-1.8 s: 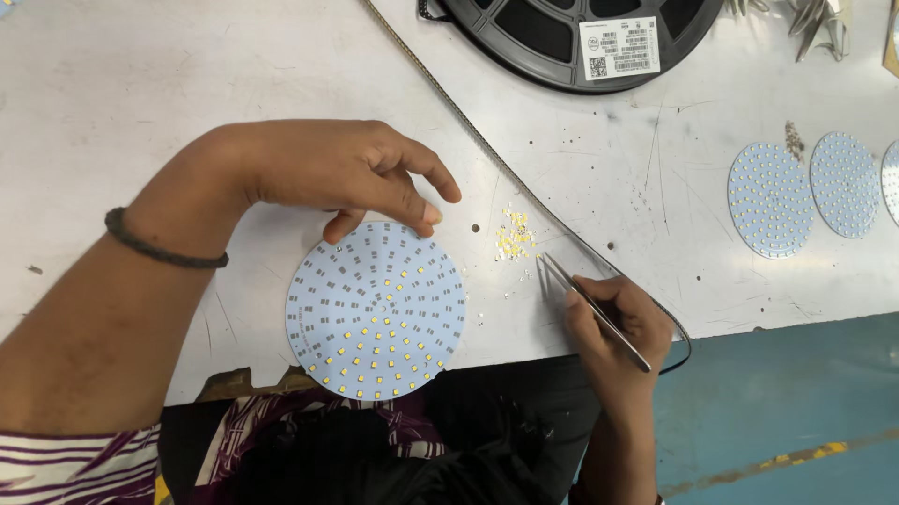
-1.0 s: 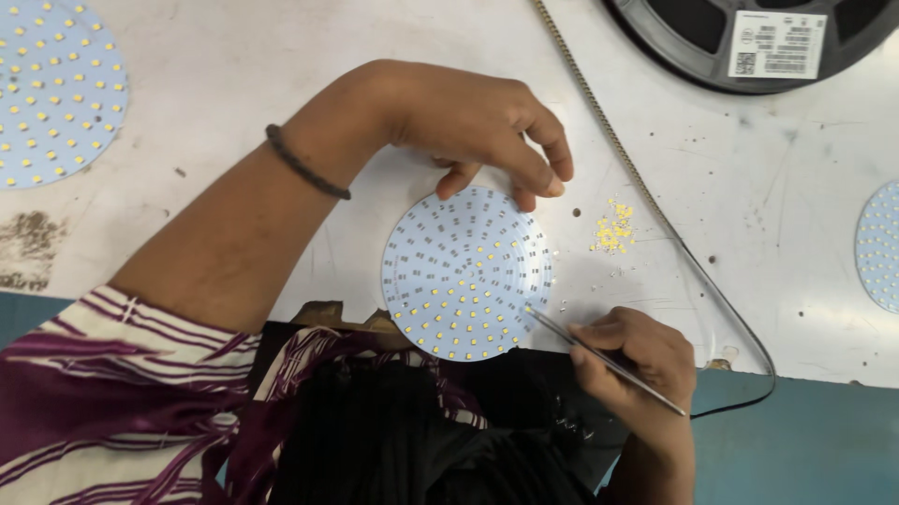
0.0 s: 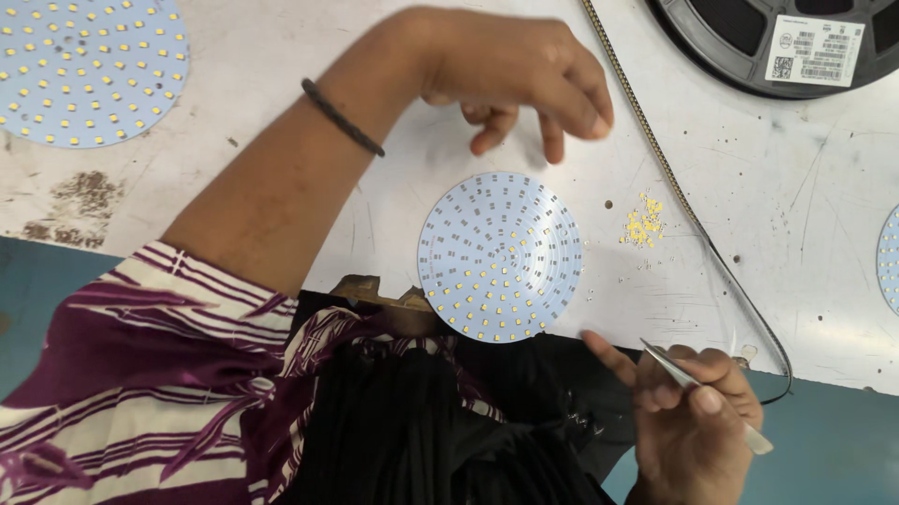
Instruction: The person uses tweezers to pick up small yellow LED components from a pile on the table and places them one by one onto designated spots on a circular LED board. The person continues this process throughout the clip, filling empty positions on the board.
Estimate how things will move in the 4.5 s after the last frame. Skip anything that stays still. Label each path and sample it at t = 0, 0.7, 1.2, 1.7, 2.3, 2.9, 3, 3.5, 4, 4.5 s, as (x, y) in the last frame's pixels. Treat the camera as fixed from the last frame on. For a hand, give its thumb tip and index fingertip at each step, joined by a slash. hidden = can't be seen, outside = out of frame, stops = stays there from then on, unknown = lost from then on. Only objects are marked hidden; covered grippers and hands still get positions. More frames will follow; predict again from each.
metal tweezers: (705, 396) (557, 344) (555, 344) (668, 389) (655, 356) (674, 281) (736, 253) (725, 316) (629, 335) (624, 336)
round partly filled LED board: (500, 257) (500, 257) (500, 257) (500, 257) (496, 226) (490, 211) stops
left hand: (587, 137)/(592, 124) (550, 119)/(555, 103) (549, 124)/(553, 101) (554, 116)/(558, 107) (572, 101)/(566, 90) (570, 85)/(562, 80) (562, 89)/(563, 77) (560, 74)/(558, 67) (560, 98)/(538, 78) (565, 104)/(536, 77)
right hand: (709, 401)/(685, 382) (527, 319)/(540, 315) (526, 319)/(538, 314) (666, 384)/(642, 369) (662, 352)/(638, 369) (668, 286)/(653, 275) (714, 240)/(699, 233) (722, 304)/(703, 292) (616, 309)/(622, 304) (605, 302)/(620, 303)

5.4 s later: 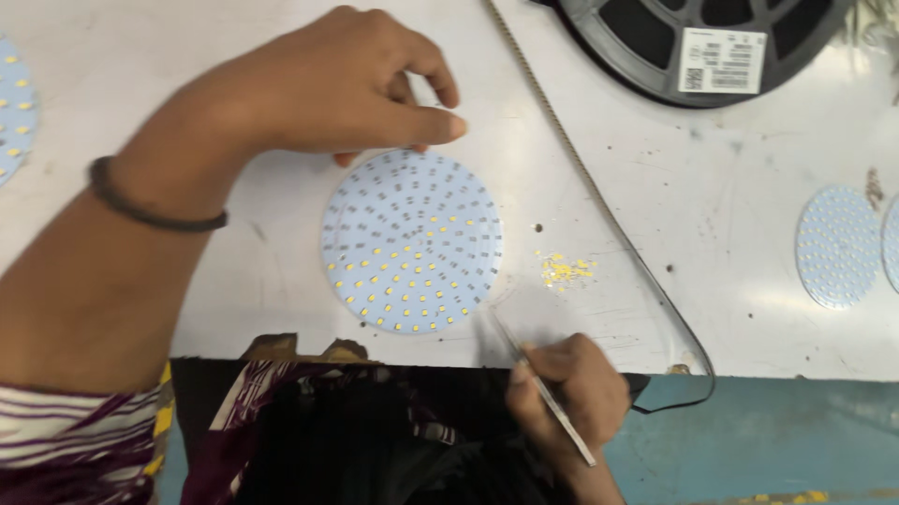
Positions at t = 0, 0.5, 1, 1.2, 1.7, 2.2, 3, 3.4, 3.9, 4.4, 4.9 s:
metal tweezers: (544, 389) (617, 365) (609, 362) (558, 368) (521, 359) (595, 325) (541, 342) (509, 340) (591, 336) stops
round partly filled LED board: (412, 241) (412, 241) (412, 241) (412, 241) (424, 263) (419, 266) (419, 275) stops
left hand: (447, 136)/(432, 107) (438, 139)/(428, 110) (442, 139)/(439, 112) (434, 142)/(435, 115) (443, 154)/(445, 119) (447, 156)/(447, 123) (449, 169)/(458, 132) (450, 178)/(459, 139) (456, 188)/(465, 151) (468, 195)/(471, 152) (453, 190)/(468, 152)
right hand: (521, 352)/(540, 356) (593, 332)/(612, 340) (588, 330)/(604, 335) (531, 337)/(549, 341) (488, 336)/(507, 326) (567, 299)/(575, 291) (509, 323)/(518, 310) (478, 328)/(490, 309) (557, 310)/(565, 300) (564, 304)/(579, 296) (559, 308)/(572, 302)

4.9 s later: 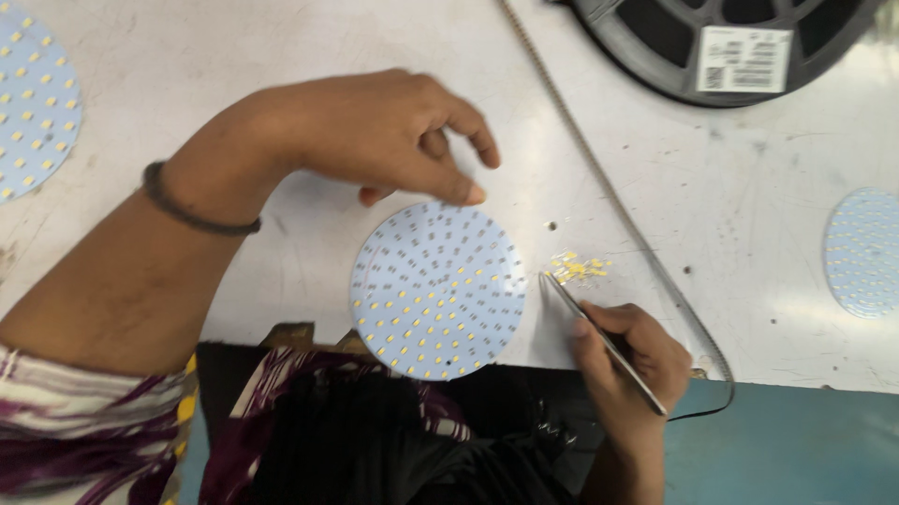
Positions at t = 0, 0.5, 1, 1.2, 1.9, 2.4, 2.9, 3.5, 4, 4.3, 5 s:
metal tweezers: (605, 344) (528, 428) (526, 423) (563, 410) (617, 356) (586, 361) (591, 357) (560, 414) (611, 370) (599, 345) (612, 369)
left hand: (467, 205)/(484, 162) (454, 200)/(463, 158) (454, 200)/(462, 158) (460, 199)/(470, 163) (472, 204)/(476, 159) (472, 211)/(475, 162) stops
right hand: (577, 317)/(590, 310) (502, 392)/(522, 394) (497, 390)/(515, 390) (533, 365)/(552, 366) (589, 323)/(603, 324) (559, 335)/(578, 333) (566, 335)/(579, 330) (529, 383)/(548, 385) (575, 337)/(593, 337) (569, 323)/(585, 314) (579, 339)/(593, 334)

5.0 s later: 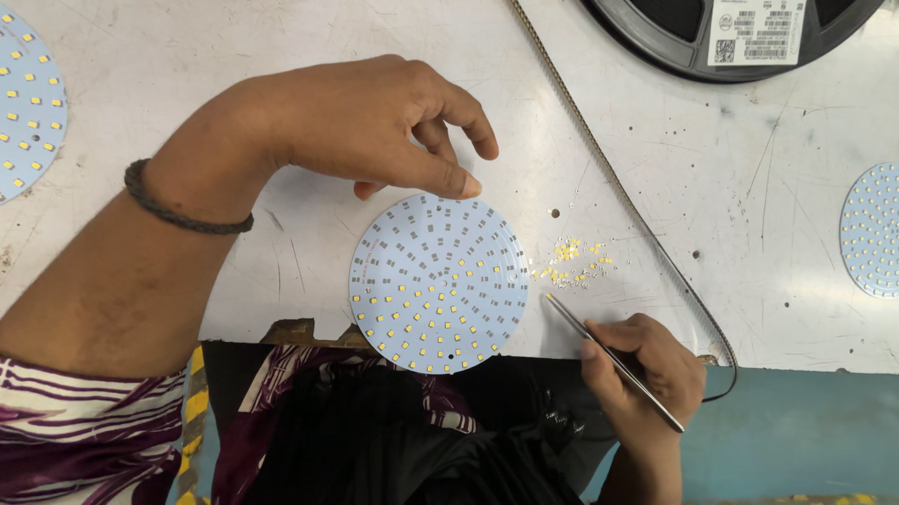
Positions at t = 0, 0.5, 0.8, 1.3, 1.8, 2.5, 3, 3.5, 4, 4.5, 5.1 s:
metal tweezers: (615, 363) (609, 363) (611, 364) (611, 363) (605, 362) (589, 392) (586, 390) (608, 341) (603, 340) (612, 355) (561, 393)
right hand: (581, 333)/(596, 326) (579, 338)/(597, 329) (580, 338)/(597, 332) (580, 335)/(598, 334) (575, 335)/(593, 332) (551, 367)/(573, 363) (556, 365)/(574, 359) (578, 317)/(591, 311) (571, 317)/(588, 310) (576, 331)/(592, 327) (525, 367)/(546, 363)

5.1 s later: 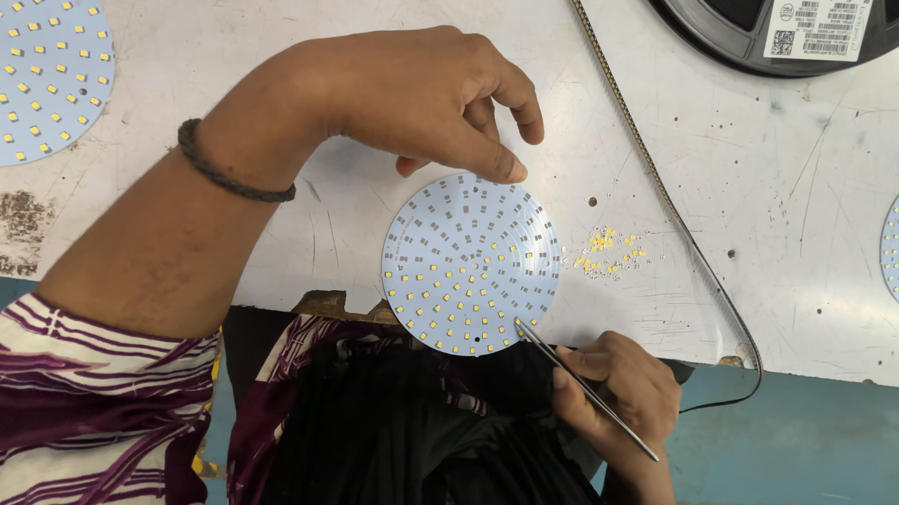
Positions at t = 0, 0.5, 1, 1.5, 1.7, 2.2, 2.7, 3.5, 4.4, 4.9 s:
metal tweezers: (587, 390) (610, 383) (634, 349) (627, 342) (633, 344) (635, 363) (626, 365) (661, 354) (646, 350) (652, 341)
left hand: (502, 181)/(517, 134) (509, 182)/(520, 132) (525, 184)/(532, 134) (525, 186)/(533, 132) (522, 185)/(531, 132) (509, 185)/(520, 137) (505, 184)/(519, 133) (518, 185)/(528, 132) (518, 184)/(526, 133) (511, 180)/(526, 135)
right hand: (552, 361)/(573, 358) (578, 350)/(596, 347) (608, 318)/(624, 316) (598, 313)/(620, 306) (606, 313)/(623, 309) (595, 341)/(610, 332) (586, 348)/(605, 340) (627, 324)/(640, 324) (613, 325)/(632, 321) (611, 333)/(623, 320)

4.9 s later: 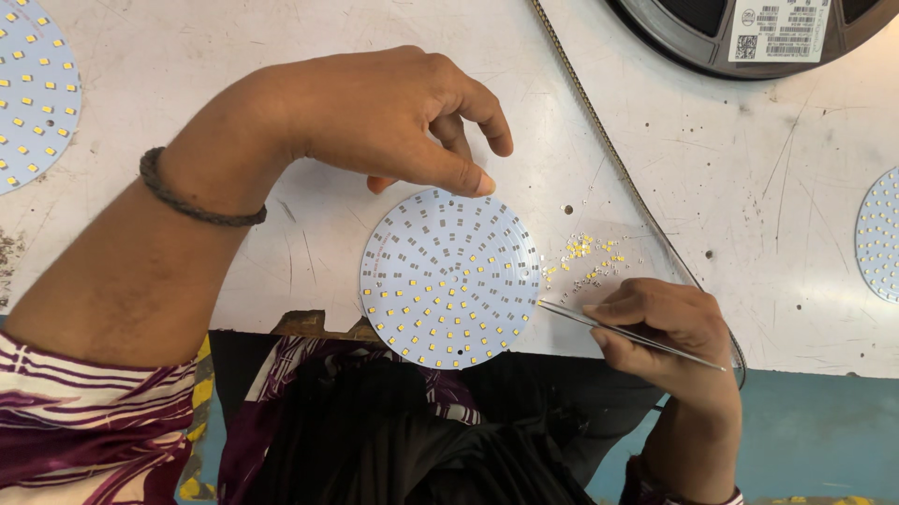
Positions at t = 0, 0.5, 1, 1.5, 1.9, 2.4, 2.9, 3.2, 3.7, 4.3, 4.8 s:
metal tweezers: (632, 337) (619, 336) (636, 326) (633, 323) (597, 317) (598, 325) (595, 325) (596, 325) (596, 322) (612, 313) (599, 334)
left hand: (477, 192)/(490, 148) (477, 192)/(490, 148) (484, 197)/(492, 142) (487, 191)/(498, 136) (434, 163)/(443, 119) (435, 145)/(445, 108) (442, 156)/(450, 116) (445, 160)/(453, 118) (438, 158)/(447, 116) (487, 172)/(501, 123) (481, 178)/(498, 128)
right hand: (593, 332)/(603, 318) (586, 334)/(596, 322) (597, 311)/(611, 307) (598, 312)/(611, 301) (575, 318)/(579, 307) (577, 327)/(582, 316) (573, 326)/(576, 313) (572, 324)/(576, 314) (575, 320)/(578, 311) (576, 304)/(581, 294) (562, 322)/(577, 315)

